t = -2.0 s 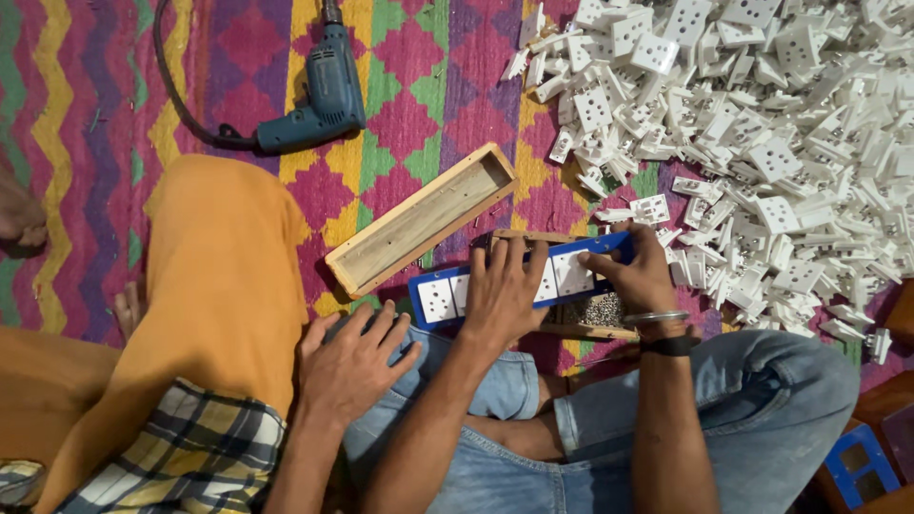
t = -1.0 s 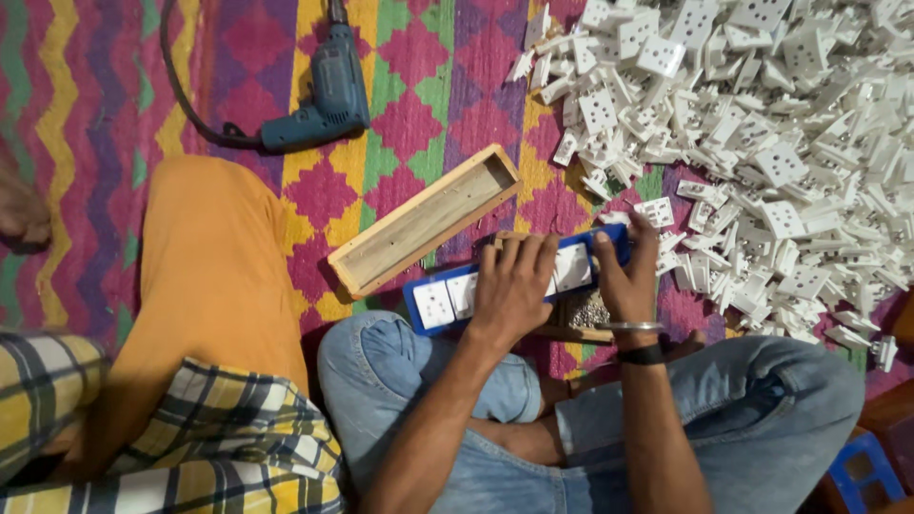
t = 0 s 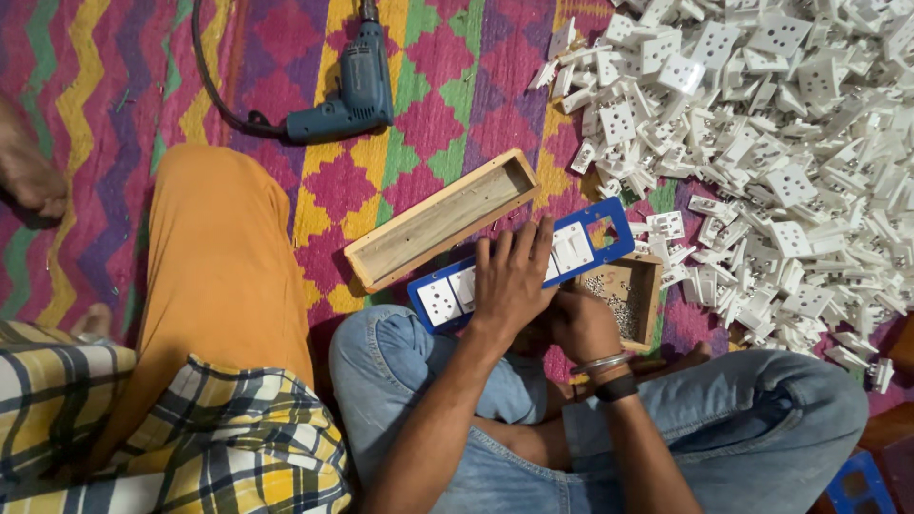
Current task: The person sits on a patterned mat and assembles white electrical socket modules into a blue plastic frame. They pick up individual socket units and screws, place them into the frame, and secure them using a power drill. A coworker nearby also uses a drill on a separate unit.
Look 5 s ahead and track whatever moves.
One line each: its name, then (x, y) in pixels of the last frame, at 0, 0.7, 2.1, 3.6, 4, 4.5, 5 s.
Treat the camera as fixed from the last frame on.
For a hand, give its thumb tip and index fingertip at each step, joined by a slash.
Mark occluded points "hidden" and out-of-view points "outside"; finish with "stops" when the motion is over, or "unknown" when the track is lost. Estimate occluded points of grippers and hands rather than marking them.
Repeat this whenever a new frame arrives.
blue plastic switchboard frame: (520, 266) (525, 272) (520, 279) (561, 260) (557, 357) (546, 406) (564, 410)
left hand: (554, 280)/(545, 214) (535, 271)/(556, 229) (538, 282)/(558, 235) (591, 284)/(573, 205) (579, 310)/(572, 293) (541, 350)/(542, 339) (602, 428)/(621, 352)
right hand: (555, 313)/(552, 302) (577, 255)/(577, 245) (574, 257)/(591, 262) (645, 250)/(621, 269) (639, 308)/(614, 318) (603, 354)/(598, 371) (605, 342)/(595, 356)

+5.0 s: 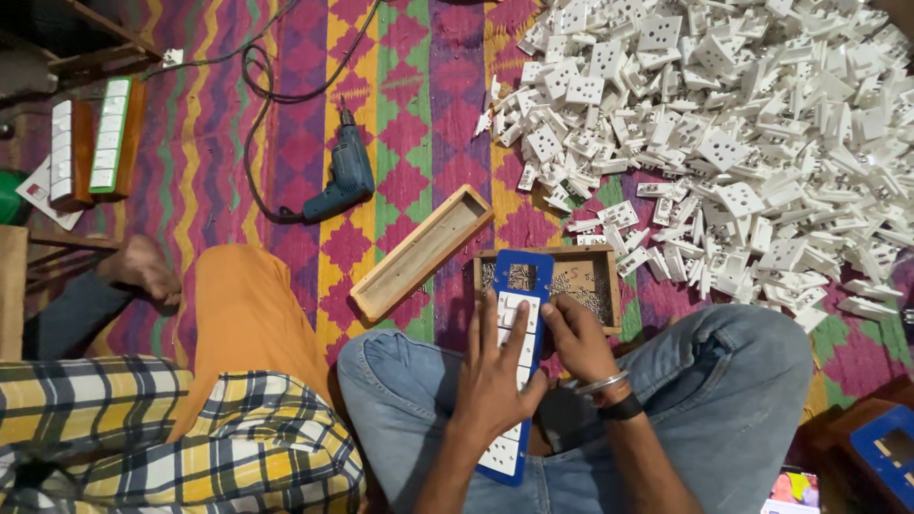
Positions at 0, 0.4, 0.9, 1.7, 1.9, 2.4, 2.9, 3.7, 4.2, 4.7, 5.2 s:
blue plastic switchboard frame: (511, 367) (485, 366) (465, 352) (480, 350) (480, 350) (474, 345) (471, 343) (490, 343) (495, 344) (480, 342) (483, 342)
left hand: (539, 373)/(522, 300) (503, 348)/(485, 278) (448, 330)/(493, 296) (472, 331)/(506, 307) (475, 331)/(506, 306) (458, 324)/(488, 308) (458, 318)/(490, 297) (480, 323)/(510, 305) (490, 323)/(512, 319) (468, 316)/(494, 305) (470, 319)/(500, 308)
right hand: (544, 307)/(544, 322) (555, 278)/(552, 287) (551, 292)/(558, 292) (521, 288)/(517, 291) (521, 288)/(519, 292) (530, 290)/(521, 280) (542, 269)/(514, 275) (541, 296)/(545, 293) (521, 294)/(520, 297) (509, 297)/(508, 290) (503, 295)/(512, 290)

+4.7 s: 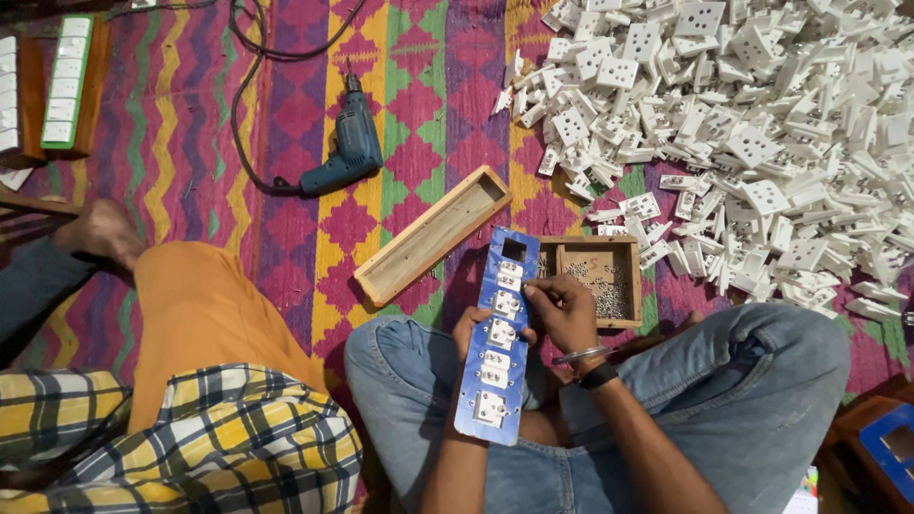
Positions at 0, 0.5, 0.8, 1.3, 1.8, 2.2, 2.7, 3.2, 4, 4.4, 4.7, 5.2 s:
blue plastic switchboard frame: (498, 336) (502, 336) (492, 336) (497, 332) (517, 340) (519, 342) (523, 346) (524, 349) (526, 348) (515, 349) (511, 337) (516, 341)
left hand: (488, 308)/(516, 299) (489, 311)/(522, 303) (479, 310)/(518, 302) (476, 310)/(521, 302) (513, 319)/(541, 300) (520, 327)/(525, 276) (527, 333)/(533, 277) (530, 333)/(532, 278) (535, 335)/(537, 274) (517, 328)/(533, 290) (511, 321)/(528, 288) (518, 325)/(527, 276)
right hand: (530, 291)/(530, 284) (527, 289)/(536, 285) (543, 292)/(528, 293) (567, 276)/(539, 273) (580, 296)/(580, 296) (575, 297)/(581, 295) (549, 297)/(549, 292) (545, 296)/(543, 289) (548, 288)/(562, 275) (585, 269)/(591, 266) (589, 290)/(589, 288) (588, 292)/(590, 294)

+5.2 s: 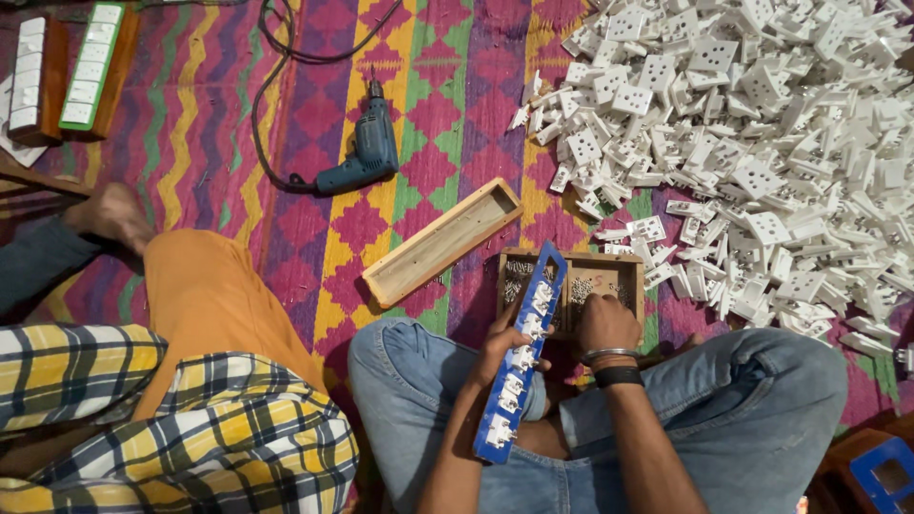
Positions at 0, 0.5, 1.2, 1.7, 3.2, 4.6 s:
blue plastic switchboard frame: (520, 354) (524, 361) (524, 365) (526, 363) (517, 356) (497, 319)
left hand: (523, 338)/(533, 290) (533, 347)/(541, 292) (535, 348)/(540, 288) (533, 346)/(542, 291) (518, 329)/(538, 292) (508, 336)/(531, 262)
right hand: (591, 309)/(592, 311) (563, 293)/(560, 289) (553, 300)/(556, 296) (558, 288)/(567, 285) (595, 268)/(598, 268) (597, 287)/(601, 248)

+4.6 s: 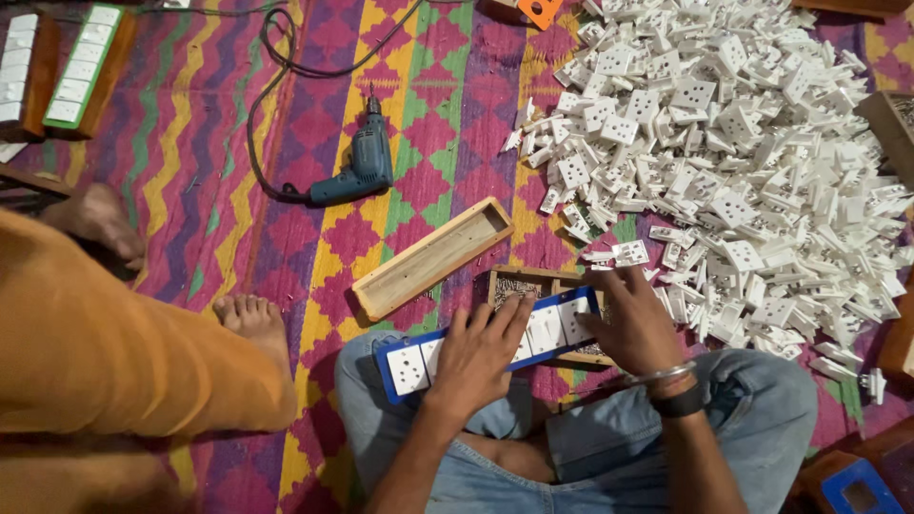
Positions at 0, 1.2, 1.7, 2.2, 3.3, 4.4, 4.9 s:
blue plastic switchboard frame: (490, 346) (479, 344) (478, 346) (474, 345) (467, 350) stops
white socket module: (576, 320) (555, 305) (554, 303) (549, 302) (540, 303) (548, 314) (546, 314)
left hand: (500, 362)/(526, 290) (541, 339)/(530, 279) (539, 341)/(529, 279) (534, 345)/(524, 278) (523, 338)/(515, 277) (513, 352)/(531, 287) (531, 357)/(535, 296)
right hand: (588, 317)/(593, 279) (535, 329)/(536, 315) (603, 305)/(600, 304) (568, 318)/(566, 316) (551, 314)/(550, 317) (555, 298)/(558, 294) (565, 293)/(562, 289)

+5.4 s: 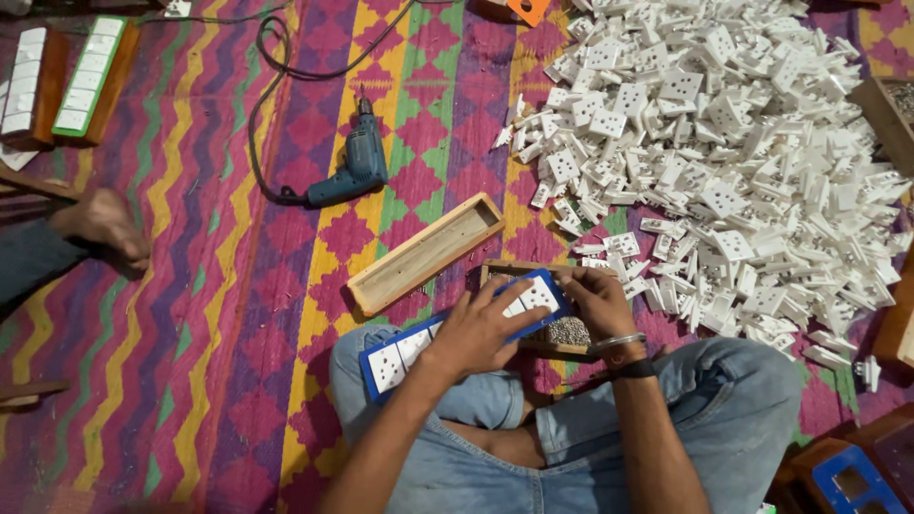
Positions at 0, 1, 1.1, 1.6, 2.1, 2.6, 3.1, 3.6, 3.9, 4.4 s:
blue plastic switchboard frame: (467, 336) (493, 377) (495, 375) (495, 375) (493, 373) (493, 374) (483, 367) (491, 372) (491, 371) (496, 377)
white socket module: (538, 297) (528, 293) (531, 291) (530, 291) (523, 285) (521, 284) (504, 277) (521, 285) (520, 283) (538, 294)
left hand: (513, 347)/(546, 309) (501, 313)/(531, 318) (504, 314)/(532, 323) (503, 312)/(530, 322) (495, 309)/(531, 321) (493, 308)/(529, 312) (482, 299)/(515, 298) (494, 304)/(523, 302) (498, 305)/(521, 305) (519, 318)/(525, 287)
right hand: (567, 277)/(560, 276) (561, 297)/(560, 297) (558, 299)/(555, 298) (549, 297)/(546, 299) (543, 293)/(545, 288) (530, 301)/(553, 288) (562, 292)/(523, 301) (567, 318)/(566, 314) (568, 319)/(569, 315) (553, 289)/(553, 281)

